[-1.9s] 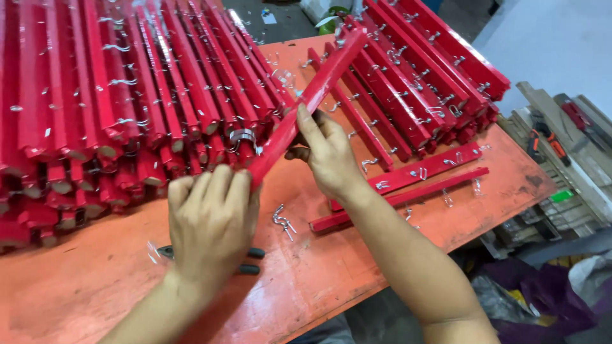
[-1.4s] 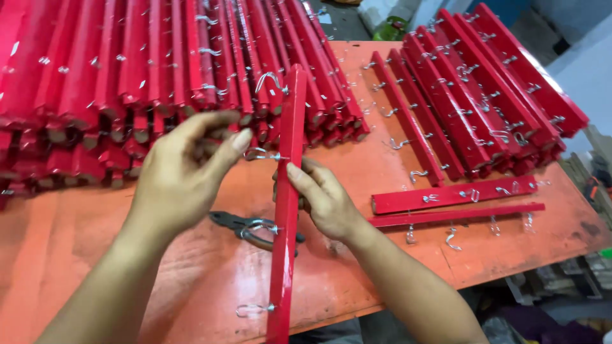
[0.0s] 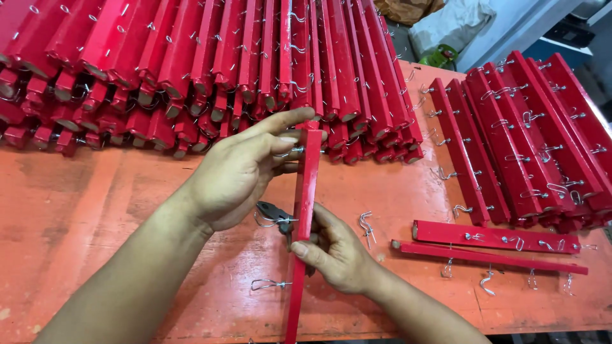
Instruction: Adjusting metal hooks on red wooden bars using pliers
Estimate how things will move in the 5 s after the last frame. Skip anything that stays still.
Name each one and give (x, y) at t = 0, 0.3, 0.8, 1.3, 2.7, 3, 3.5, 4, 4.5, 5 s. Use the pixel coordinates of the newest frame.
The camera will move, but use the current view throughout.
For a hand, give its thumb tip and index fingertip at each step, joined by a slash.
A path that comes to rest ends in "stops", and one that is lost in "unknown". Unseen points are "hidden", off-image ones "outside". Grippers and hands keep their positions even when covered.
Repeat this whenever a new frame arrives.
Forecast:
red wooden bar with metal hooks: (301, 234) (296, 238) (284, 241) (278, 246) (273, 246) (275, 244) (270, 247) (283, 246) (284, 243) (277, 242)
pliers with dark grey and orange handles: (285, 222) (285, 222) (285, 222) (290, 224) (346, 187) (349, 184) (301, 214) (303, 226) (304, 230) (300, 231)
left hand: (286, 143)/(316, 115) (282, 157)/(305, 127) (307, 178)/(298, 149) (301, 185)/(298, 150) (295, 180)/(292, 144) (296, 178)/(292, 143) (286, 173)/(282, 143) (288, 151)/(284, 120) (275, 242)/(282, 199) (284, 253)/(293, 211)
right hand: (294, 246)/(293, 227) (286, 250)/(290, 237) (274, 257)/(288, 246) (287, 247)/(306, 227) (351, 192)/(345, 207) (348, 184)/(339, 193) (316, 194)/(301, 241) (281, 261)/(290, 255) (285, 267)/(281, 244) (275, 280)/(278, 259)

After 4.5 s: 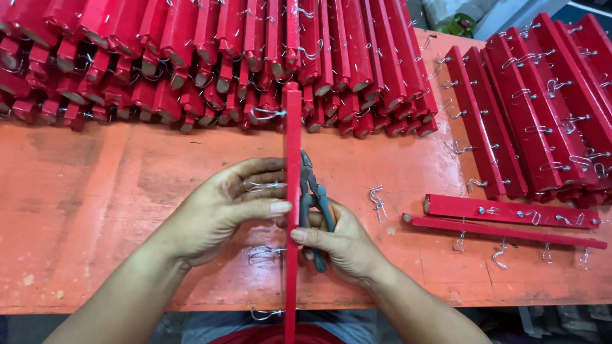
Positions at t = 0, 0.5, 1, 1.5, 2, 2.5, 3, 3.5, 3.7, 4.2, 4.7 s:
red wooden bar with metal hooks: (292, 210) (285, 208) (283, 212) (272, 217) (278, 218) (280, 217) (267, 217) (274, 205) (280, 183) (320, 141) (333, 112)
pliers with dark grey and orange handles: (312, 203) (307, 202) (307, 205) (301, 204) (343, 212) (343, 207) (319, 225) (308, 226) (315, 219) (343, 170) (351, 148)
left hand: (283, 208)/(290, 166) (292, 217)/(301, 177) (304, 216)/(300, 178) (288, 212)/(287, 184) (298, 216)/(288, 191) (300, 218)/(292, 189) (285, 210)/(278, 186) (291, 179)/(286, 160) (295, 149)/(295, 137) (259, 95)/(268, 95) (290, 129)/(291, 130)
right hand: (293, 234)/(289, 213) (283, 246)/(287, 226) (280, 254)/(280, 222) (275, 252)/(283, 227) (354, 222)/(352, 238) (353, 215)/(364, 234) (326, 210)/(339, 253) (315, 230)/(290, 228) (311, 237)/(295, 228) (315, 209)/(319, 190) (321, 181)/(341, 178)

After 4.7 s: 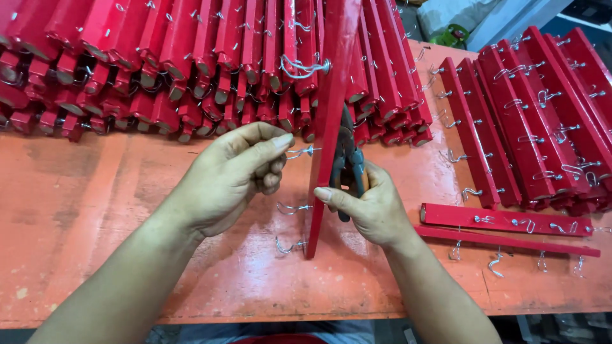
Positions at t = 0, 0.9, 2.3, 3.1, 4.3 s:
red wooden bar with metal hooks: (329, 124) (321, 121) (297, 129) (304, 133) (304, 126)
pliers with dark grey and orange handles: (347, 161) (349, 155) (377, 184) (375, 188) (342, 170)
left hand: (286, 142)/(288, 142) (328, 189)/(325, 125) (327, 199)/(316, 162) (328, 199)/(318, 157) (323, 161)/(319, 128)
right hand: (317, 193)/(337, 189) (314, 200)/(322, 163) (382, 202)/(379, 207) (382, 202)/(398, 217) (336, 201)/(335, 186)

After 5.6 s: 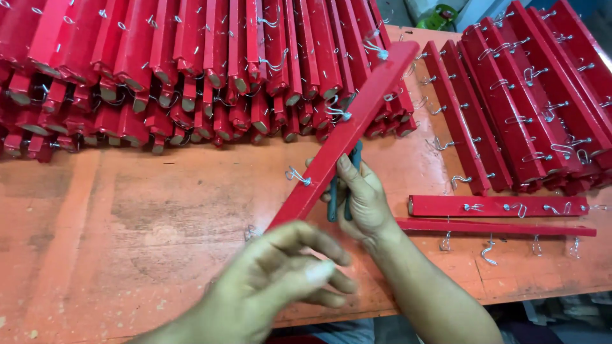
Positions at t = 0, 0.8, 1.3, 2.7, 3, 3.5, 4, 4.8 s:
red wooden bar with metal hooks: (337, 148) (290, 202) (271, 218) (276, 234) (272, 231) (248, 227) (275, 226) (280, 236)
pliers with dark grey and orange handles: (344, 177) (312, 191) (293, 206) (329, 219) (328, 223) (283, 243) (304, 211) (300, 219)
left hand: (324, 270)/(340, 264) (257, 179)/(260, 158) (191, 123)/(272, 121) (292, 185)/(289, 162) (287, 180)/(283, 163) (253, 159)/(249, 155) (270, 149)/(283, 148) (208, 46)/(280, 109)
right hand: (341, 158)/(327, 157) (297, 207)/(299, 207) (277, 233)/(275, 219) (335, 225)/(338, 244) (329, 215)/(344, 239) (294, 221)/(289, 274) (297, 228)/(294, 220) (281, 263)/(284, 229)

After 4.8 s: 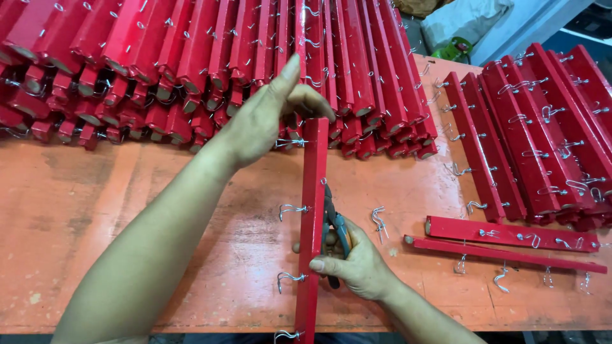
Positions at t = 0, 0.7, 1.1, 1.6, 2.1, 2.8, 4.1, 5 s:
red wooden bar with metal hooks: (311, 239) (308, 242) (313, 251) (319, 254) (321, 251) (305, 245) (309, 217) (288, 213)
pliers with dark grey and orange handles: (332, 225) (329, 229) (350, 215) (383, 189) (387, 176) (352, 196) (339, 198) (314, 206)
left hand: (291, 61)/(334, 121) (325, 109)/(302, 134) (345, 134)/(332, 150) (349, 138)/(334, 153) (349, 139)/(340, 152) (322, 129)/(317, 152) (300, 158)/(298, 160) (294, 182)/(287, 197)
right hand: (312, 264)/(313, 233) (308, 272)/(306, 239) (350, 221)/(339, 227) (390, 194)/(378, 213) (393, 181)/(377, 191) (358, 177)/(352, 225) (317, 222)/(323, 211) (306, 221)/(312, 197)

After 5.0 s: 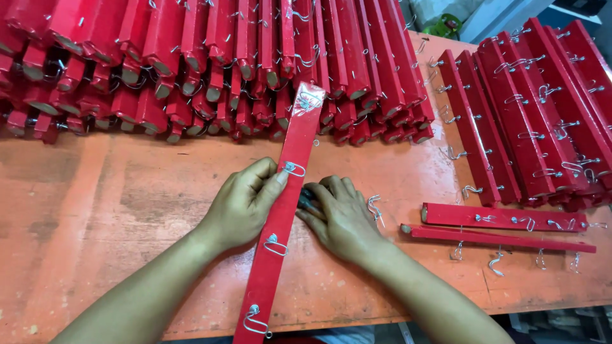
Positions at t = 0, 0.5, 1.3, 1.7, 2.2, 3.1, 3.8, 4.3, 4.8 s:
red wooden bar with metal hooks: (280, 210) (284, 221) (291, 223) (292, 226) (290, 225) (288, 225) (277, 222) (287, 229) (291, 227)
left hand: (286, 176)/(278, 193) (294, 185)/(287, 202) (300, 191)/(291, 209) (306, 195)/(300, 216) (304, 196)/(295, 212) (301, 192)/(296, 214) (296, 188)/(287, 212) (301, 194)/(287, 213) (301, 196)/(291, 213)
right hand: (300, 216)/(305, 189) (327, 165)/(324, 158) (332, 170)/(329, 167) (343, 169)/(336, 181) (339, 170)/(330, 186) (340, 170)/(334, 179) (335, 174)/(333, 170) (336, 165)/(328, 184) (339, 166)/(328, 174)

